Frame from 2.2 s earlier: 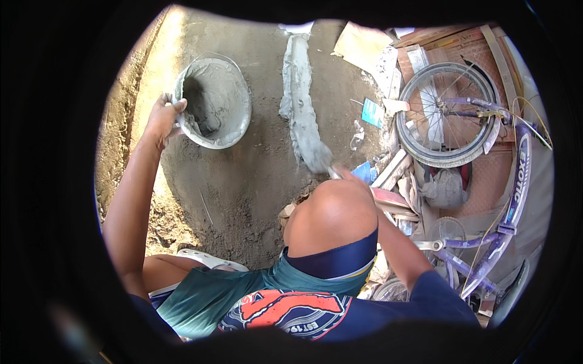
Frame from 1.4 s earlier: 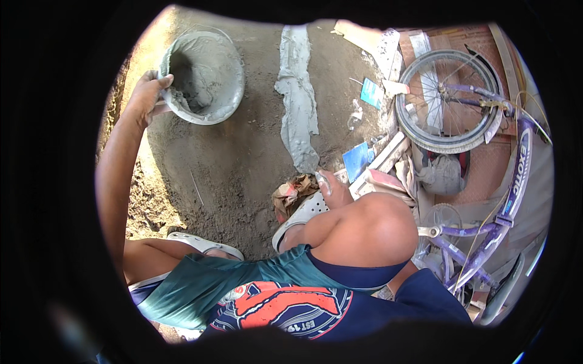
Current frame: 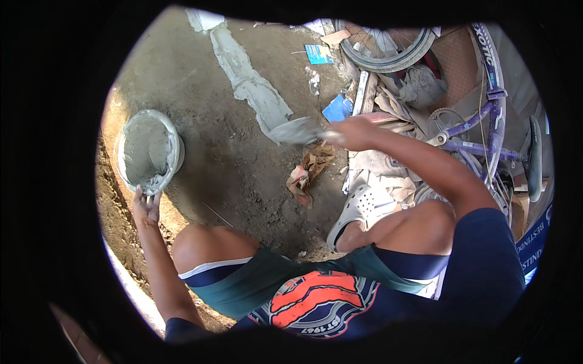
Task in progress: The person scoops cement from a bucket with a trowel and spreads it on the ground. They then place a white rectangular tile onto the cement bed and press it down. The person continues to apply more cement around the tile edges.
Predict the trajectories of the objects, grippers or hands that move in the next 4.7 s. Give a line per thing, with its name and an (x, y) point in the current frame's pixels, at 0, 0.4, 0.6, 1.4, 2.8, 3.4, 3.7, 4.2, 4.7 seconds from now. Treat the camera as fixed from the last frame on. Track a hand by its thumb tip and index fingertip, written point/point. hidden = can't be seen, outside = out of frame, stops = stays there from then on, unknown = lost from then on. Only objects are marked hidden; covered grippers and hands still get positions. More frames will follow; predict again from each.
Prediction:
white cement bucket: (150, 153) (151, 153) (150, 154) (162, 143) (180, 107) (179, 105) (181, 105) (182, 102) (184, 101)
wooden-handled trowel: (306, 133) (330, 171) (354, 177) (182, 105) (224, 14) outside (219, 20) (226, 2) (240, 19)
crumpled brown paper: (308, 175) (317, 187) (330, 209) (312, 220) stops
left hand: (138, 184)/(143, 182) (139, 186)/(144, 185) (143, 187)/(147, 186) (163, 151)/(157, 146) (180, 133)/(172, 132) (177, 128)/(166, 134) (178, 129)/(166, 134) (176, 135)/(167, 135) (172, 138)/(171, 138)
right hand: (327, 141)/(327, 132) (362, 179)/(354, 169) (388, 184)/(381, 173) (206, 99)/(200, 96) (242, 13)/(248, 9) outside (230, 17)/(237, 11) outside (254, 16)/(258, 17)

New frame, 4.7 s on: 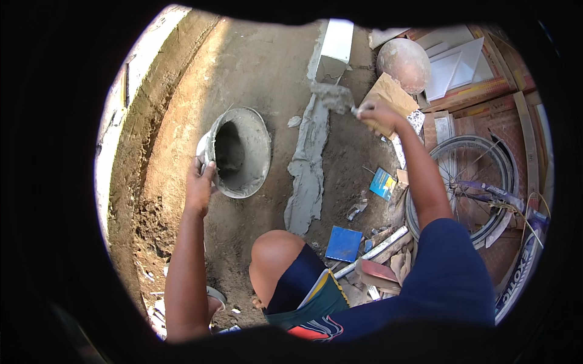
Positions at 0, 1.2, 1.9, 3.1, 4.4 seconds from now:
white cement bucket: (236, 153) (232, 156) (202, 187) (181, 192) (181, 192)
wooden-handled trowel: (344, 103) (331, 174) (307, 246) (196, 202) (196, 202)
white rectangular block: hidden hidden hidden (69, 214) (118, 259)
left hand: (213, 162)/(213, 161) (211, 162)/(210, 161) (177, 199)/(178, 199) (65, 212)/(52, 209) (69, 265)/(78, 205)
right hand: (357, 110)/(361, 113) (339, 173)/(335, 180) (306, 255)/(306, 252) (195, 270)/(199, 252) (144, 279)/(165, 221)

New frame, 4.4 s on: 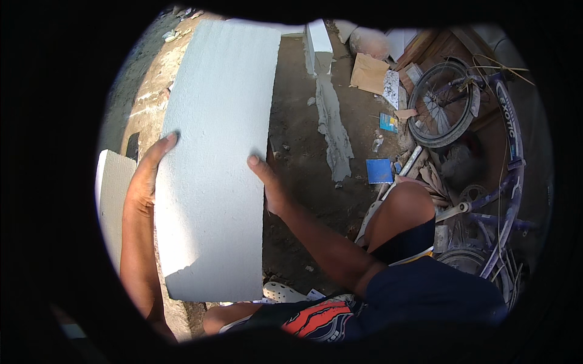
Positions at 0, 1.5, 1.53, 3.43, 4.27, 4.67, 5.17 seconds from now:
white rectangular block: (217, 164) (339, 113) (339, 112) (335, 111) (333, 104) (331, 105) (326, 110)
left hand: (182, 139)/(169, 143) (335, 174)/(353, 173) (335, 174)/(353, 173) (329, 170)/(348, 169) (345, 142)/(318, 141) (354, 136)/(326, 133) (356, 136)/(332, 133)
right hand: (251, 155)/(253, 141) (329, 105)/(343, 87) (329, 105)/(342, 86) (322, 106)/(337, 90) (326, 104)/(336, 90) (327, 75)/(326, 69) (177, 109)/(172, 105)

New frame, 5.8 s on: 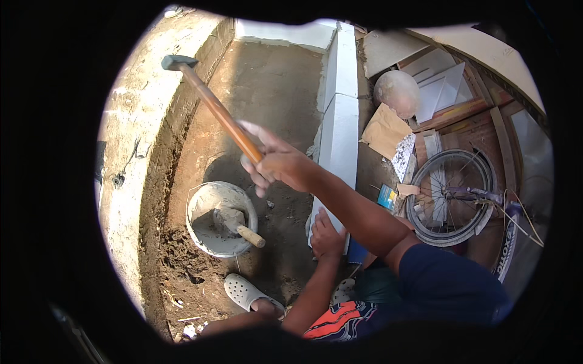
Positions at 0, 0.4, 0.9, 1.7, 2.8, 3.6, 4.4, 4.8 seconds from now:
wooden-handled hammer: (217, 109) (407, 173) (348, 200) (368, 187) (353, 219) (365, 151) (386, 171) (380, 186)
left hand: (347, 225)/(322, 211) (341, 218)/(311, 203) (336, 217)/(306, 200) (334, 216)/(305, 202) (336, 217)/(315, 198) (341, 217)/(324, 198) stops
right hand: (249, 158)/(235, 137) (393, 180)/(388, 179) (348, 209)/(343, 206) (356, 195)/(352, 196) (354, 229)/(354, 221) (371, 171)/(371, 149) (383, 174)/(379, 172) (373, 189)/(370, 193)

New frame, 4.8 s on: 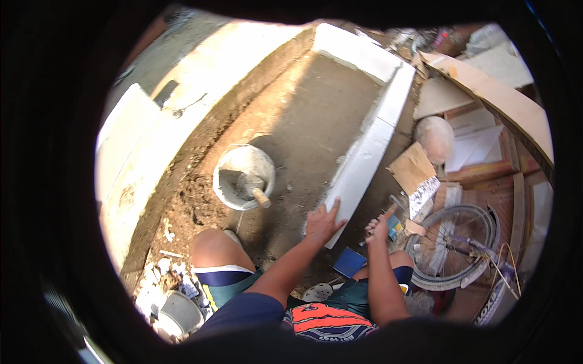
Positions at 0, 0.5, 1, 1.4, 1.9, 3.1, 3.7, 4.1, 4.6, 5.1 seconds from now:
white cement bucket: (244, 177) (244, 177) (250, 177) (253, 179) (205, 120) (157, 111) stops
wooden-handled trowel: (256, 190) (256, 190) (250, 186) (273, 199) (313, 141) (215, 154) (238, 119) (258, 114) (226, 126) (219, 141)
white rectangular block: (355, 180) (338, 182) stops
wooden-handled hammer: (388, 214) (380, 229) stops
left hand: (345, 222)/(337, 199) (243, 149)/(236, 139) (223, 172)/(223, 174) (228, 174)/(228, 175) (171, 135)/(173, 135) (167, 153)/(164, 149) stops
right hand: (382, 215)/(378, 219) (327, 200)/(328, 190) (256, 193)/(269, 188) (312, 223)/(292, 205) (322, 169)/(324, 172) (214, 159)/(206, 169) (224, 146)/(217, 152) (230, 142)/(223, 150) (229, 136)/(221, 147) (218, 151)/(211, 160)

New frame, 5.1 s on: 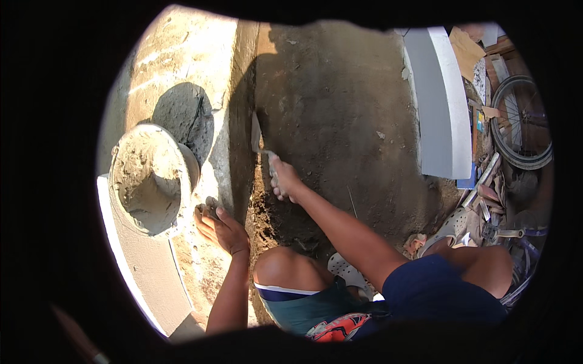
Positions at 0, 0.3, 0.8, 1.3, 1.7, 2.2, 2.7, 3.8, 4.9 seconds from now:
white cement bucket: (153, 179) (153, 179) (153, 179) (153, 179) (153, 177) (245, 176) (329, 190) (292, 187) (288, 191)
wooden-handled trowel: (260, 141) (265, 200) (277, 136) (348, 164) (344, 181) (256, 145) (337, 218) (413, 187) (408, 173)
left hand: (219, 207)/(201, 209) (216, 206)/(200, 207) (214, 207)/(198, 208) (185, 225)/(188, 214) (158, 215)/(163, 213) (241, 230)/(203, 212) (306, 222)/(289, 197) (279, 217)/(265, 207) (273, 220)/(267, 216)
right hand: (272, 153)/(269, 169) (274, 202)/(273, 220) (300, 165)/(291, 148) (361, 195)/(361, 177) (359, 197)/(359, 179) (317, 164)/(298, 153) (366, 231)/(353, 219) (421, 209)/(423, 194) (411, 197)/(416, 180)

